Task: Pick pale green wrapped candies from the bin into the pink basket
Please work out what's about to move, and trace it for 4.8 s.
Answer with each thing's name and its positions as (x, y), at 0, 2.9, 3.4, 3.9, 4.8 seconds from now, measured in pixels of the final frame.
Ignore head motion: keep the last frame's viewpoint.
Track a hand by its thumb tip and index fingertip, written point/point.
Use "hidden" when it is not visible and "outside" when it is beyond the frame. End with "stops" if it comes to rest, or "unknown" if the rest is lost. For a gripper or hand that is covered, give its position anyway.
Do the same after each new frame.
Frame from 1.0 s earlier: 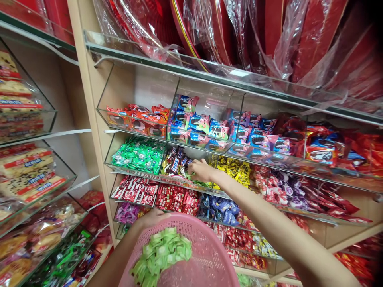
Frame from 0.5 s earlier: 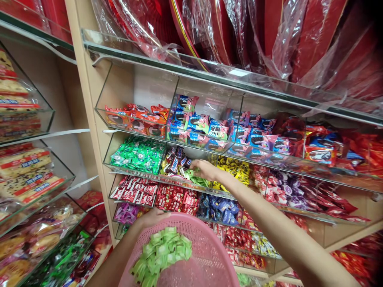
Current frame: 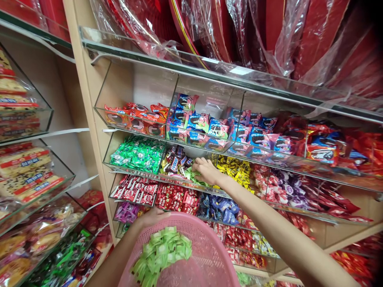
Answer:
pink plastic basket: hidden (177, 283) (179, 277) (180, 271) (179, 266)
handful of pale green wrapped candies: hidden (199, 174) (199, 174) (199, 174) (190, 173)
right hand: (195, 177)/(195, 172) (189, 246)/(184, 242) (189, 246)/(185, 242) (199, 178)/(196, 177) (191, 175)/(191, 172)

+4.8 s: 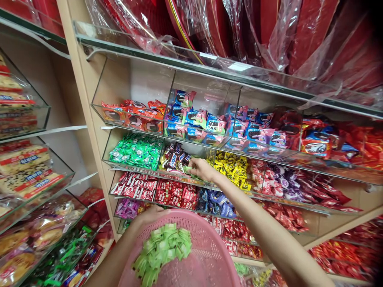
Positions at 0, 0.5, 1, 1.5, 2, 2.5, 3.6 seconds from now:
handful of pale green wrapped candies: (189, 169) (194, 167) (193, 166) (193, 166) (191, 167) (192, 166) (196, 163)
left hand: (171, 212)/(166, 220) (172, 211)/(166, 220) (172, 212)/(166, 219) (170, 211)/(165, 219) (169, 212)/(161, 220) (169, 212)/(159, 218) (168, 212)/(158, 218)
right hand: (189, 171)/(189, 168) (197, 167)/(196, 166) (199, 169)/(196, 165) (194, 165)/(195, 164) (191, 167)/(191, 166) (190, 169)/(192, 167) (193, 168)/(190, 165)

